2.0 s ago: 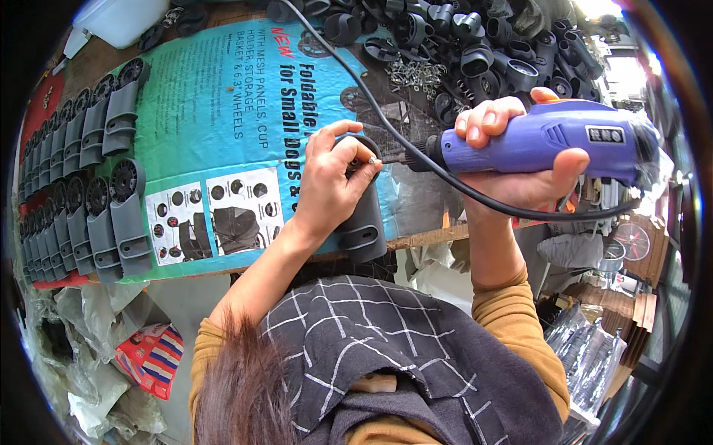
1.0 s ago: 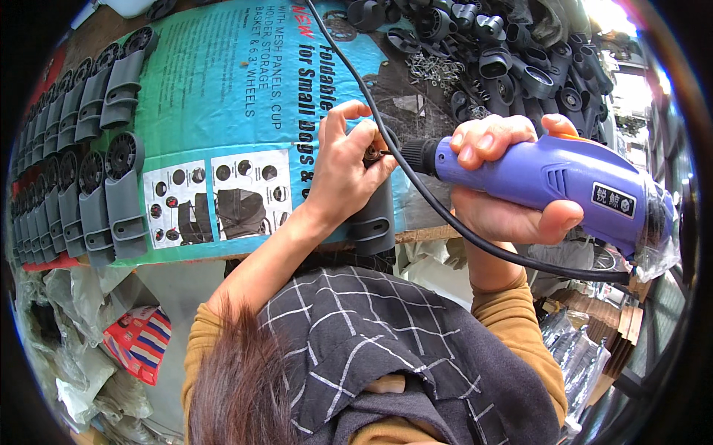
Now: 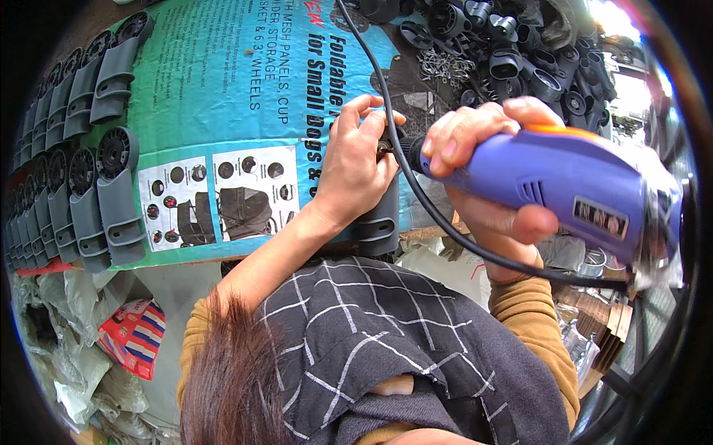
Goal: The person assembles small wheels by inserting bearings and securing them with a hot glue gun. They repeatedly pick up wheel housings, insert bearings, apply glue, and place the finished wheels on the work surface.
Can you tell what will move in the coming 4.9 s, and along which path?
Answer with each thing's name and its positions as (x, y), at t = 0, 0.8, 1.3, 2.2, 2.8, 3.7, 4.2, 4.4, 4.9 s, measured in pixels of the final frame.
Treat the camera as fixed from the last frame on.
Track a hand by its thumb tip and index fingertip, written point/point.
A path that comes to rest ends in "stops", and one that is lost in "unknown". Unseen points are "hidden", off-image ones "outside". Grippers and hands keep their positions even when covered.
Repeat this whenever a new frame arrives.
purple electric screwdriver: (540, 178) (368, 21) (380, 23) stops
gray plastic tubular housing: (379, 202) (360, 211) (604, 64) hidden hidden hidden hidden hidden hidden
gray plastic tubular housing: (119, 196) (119, 196) (119, 196) (377, 193) (384, 194) (396, 198) (397, 210) (397, 210) (384, 192)
dark round plastic joint cap: hidden hidden hidden hidden hidden (448, 15) (427, 138) (422, 160) (435, 139)
small metal coil spring: hidden hidden hidden (453, 59) (429, 138) (393, 151) stops
left hand: (389, 150)/(398, 122) (364, 152)/(365, 137) (389, 108)/(374, 75) (393, 174)/(379, 120) (400, 172)/(385, 102) (407, 174)/(372, 111) (409, 150)/(407, 107) (420, 152)/(418, 118) (386, 189)/(362, 121)
right hand: (555, 278)/(508, 89) (371, 35)/(401, 2) (621, 69)/(604, 60) (447, 58)/(454, 51) (428, 140)/(437, 124) (442, 17)/(458, 8) (462, 150)/(486, 103) (434, 182)/(441, 138) (439, 159)/(455, 136)

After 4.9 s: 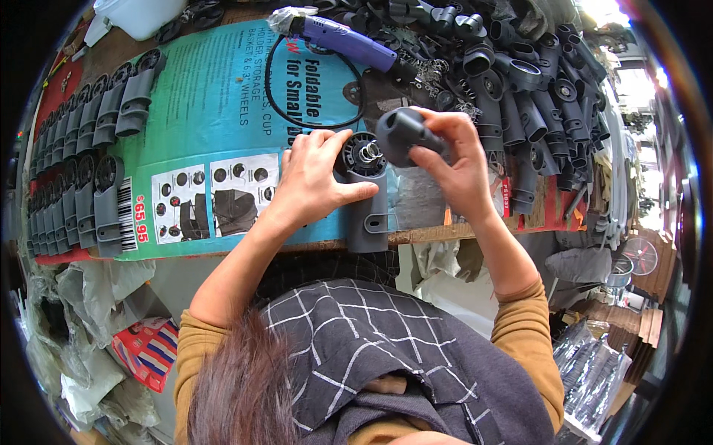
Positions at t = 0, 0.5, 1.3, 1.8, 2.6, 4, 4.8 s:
gray plastic tubular housing: (365, 194) (367, 198) (367, 222) (371, 201) (370, 182) (356, 212) (347, 220)
dark round plastic joint cap: (405, 136) (367, 152) (376, 189) (383, 228) hidden hidden hidden
left hand: (369, 193)/(344, 133) (362, 171)/(344, 136) (388, 174)/(350, 173) (385, 235)/(369, 190) (388, 178)/(355, 132) (381, 190)/(381, 150) (374, 200)/(378, 159)
right hand: (412, 154)/(426, 130) (381, 168)/(373, 139) (372, 208)/(381, 175) (380, 262)/(366, 201) (366, 195)/(375, 176) (356, 173)/(363, 163) (355, 184)/(367, 172)

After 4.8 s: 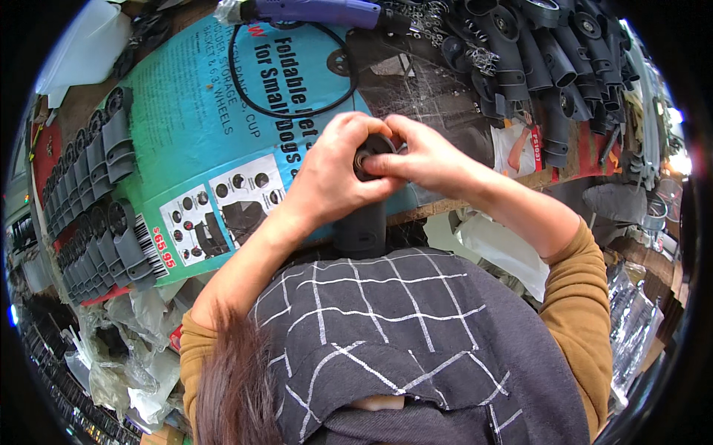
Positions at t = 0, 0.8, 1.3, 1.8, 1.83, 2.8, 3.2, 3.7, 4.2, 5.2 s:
gray plastic tubular housing: (363, 202) (356, 190) (270, 202) (327, 184) (325, 184) (316, 233) (324, 184) (332, 195) (340, 222) (356, 156)
dark round plastic joint cap: hidden hidden (353, 131) (351, 144) (351, 145) (346, 180) (368, 114) (311, 146) (334, 182) (338, 161)
left hand: (387, 180)/(383, 134) (379, 171)/(357, 112) (249, 187)/(241, 143) (337, 169)/(276, 129) (337, 169)/(276, 129) (327, 175)/(315, 131) (329, 190)/(278, 126) (303, 166)/(285, 132) (323, 175)/(300, 165) (350, 182)/(319, 117)
right hand: (364, 165)/(377, 145) (363, 121)/(359, 141) (351, 126)/(348, 92) (321, 154)/(325, 148) (319, 154)/(323, 148) (379, 190)/(341, 159) (378, 137)/(386, 104) (334, 154)/(311, 128) (334, 196)/(319, 171) (367, 153)/(371, 137)

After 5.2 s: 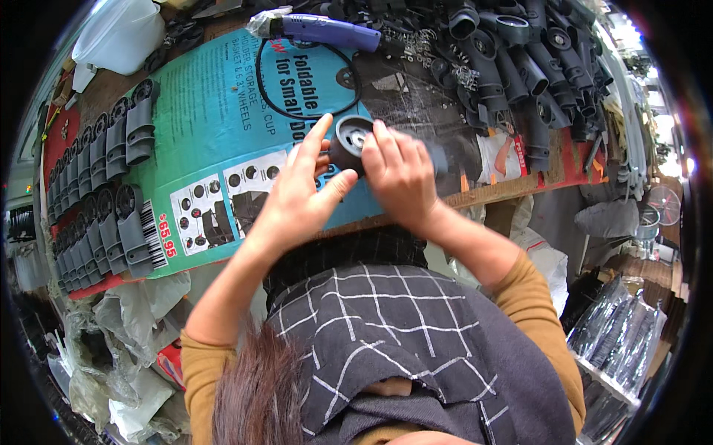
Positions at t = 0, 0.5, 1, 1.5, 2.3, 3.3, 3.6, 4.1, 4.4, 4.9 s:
purple electric screwdriver: (329, 31) (329, 31) (329, 31) (329, 31) (329, 31) (329, 31) (329, 31) (411, 14) (491, 50) (497, 70)
gray plastic tubular housing: (359, 156) (356, 196) (353, 194) (365, 185) (372, 181) stops
small silver screw: hidden hidden hidden hidden (400, 83) (388, 134) (377, 132) stops
left hand: (354, 173)/(329, 120) (358, 160)/(342, 125) (365, 162)/(346, 128) (379, 152)/(359, 118) (389, 146)/(356, 111) (390, 144)/(374, 134) (379, 138)/(372, 131) stops
right hand: (369, 151)/(372, 136) (356, 140)/(347, 136) (417, 67)/(418, 65) (411, 80)/(416, 75) (398, 86)/(399, 85) (397, 143)/(386, 134) (388, 65)/(380, 50) (390, 43)/(422, 2) (538, 35)/(493, 14) (575, 75)/(504, 23)

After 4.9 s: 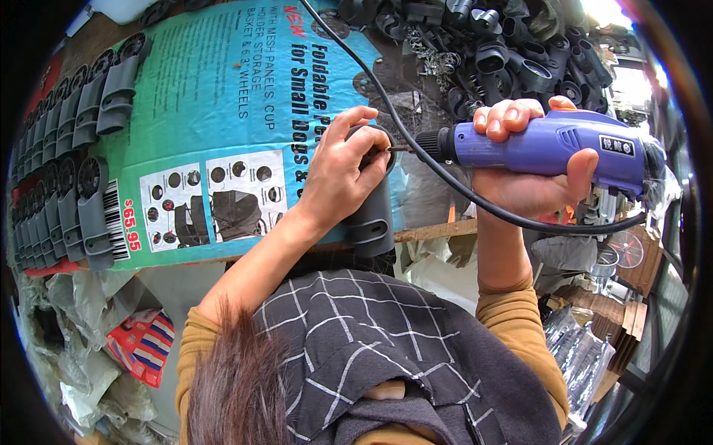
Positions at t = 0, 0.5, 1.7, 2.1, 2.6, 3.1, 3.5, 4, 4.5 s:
purple electric screwdriver: (546, 145) (533, 183) (487, 162) (526, 178) (340, 14) (361, 24) stops
gray plastic tubular housing: (370, 200) (371, 205) (371, 208) (366, 201) (347, 225) (596, 55) hidden hidden hidden
gray plastic tubular housing: (94, 212) (94, 212) (94, 212) (94, 212) (94, 212) (94, 212) (90, 202) (97, 219) (316, 192)
small metal coil spring: hidden hidden hidden hidden hidden hidden hidden (471, 76) (448, 92)
left hand: (385, 159)/(383, 145) (384, 160)/(375, 147) (378, 155)/(381, 123) (382, 149)/(376, 119) (348, 173)/(356, 158) (438, 84)/(414, 42) (109, 163)/(81, 141) (101, 197)/(70, 163) (334, 184)/(322, 102)
right hand: (606, 170)/(559, 95) (592, 255)/(554, 112) (534, 271)/(487, 95) (495, 229)/(441, 75) (345, 36)/(371, 10) (598, 59)/(590, 57) (532, 59)/(523, 58) (472, 82)/(473, 78) (450, 97)/(455, 85)

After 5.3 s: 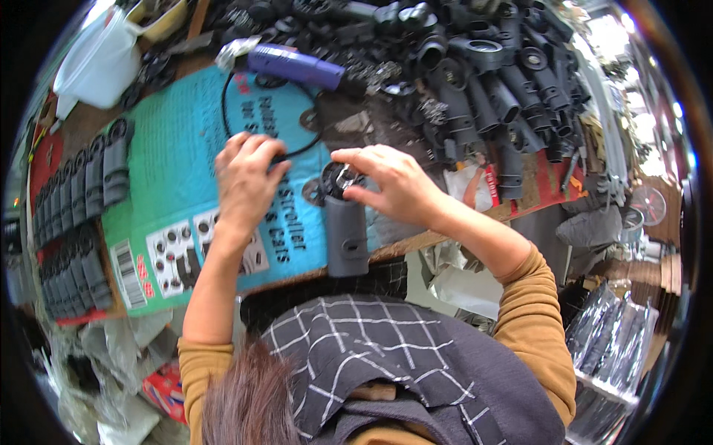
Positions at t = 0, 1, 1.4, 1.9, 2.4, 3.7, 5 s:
gray plastic tubular housing: (345, 222) (351, 221) (351, 221) (349, 213) (353, 225) (352, 235) (336, 234)
dark round plastic joint cap: hidden (373, 75) (345, 145) (372, 157) (350, 178) (369, 271) hidden
left hand: (285, 164)/(281, 148) (310, 116)/(300, 93) (340, 165)/(321, 141) (352, 213)/(325, 154) (341, 196)/(329, 166) (380, 272)/(337, 229) (350, 204)/(337, 168)
right hand: (349, 192)/(343, 164) (366, 118)/(382, 39) (357, 176)/(354, 119) (384, 175)/(387, 144) (364, 193)/(354, 168) (363, 280)/(368, 243) (407, 125)/(409, 125)

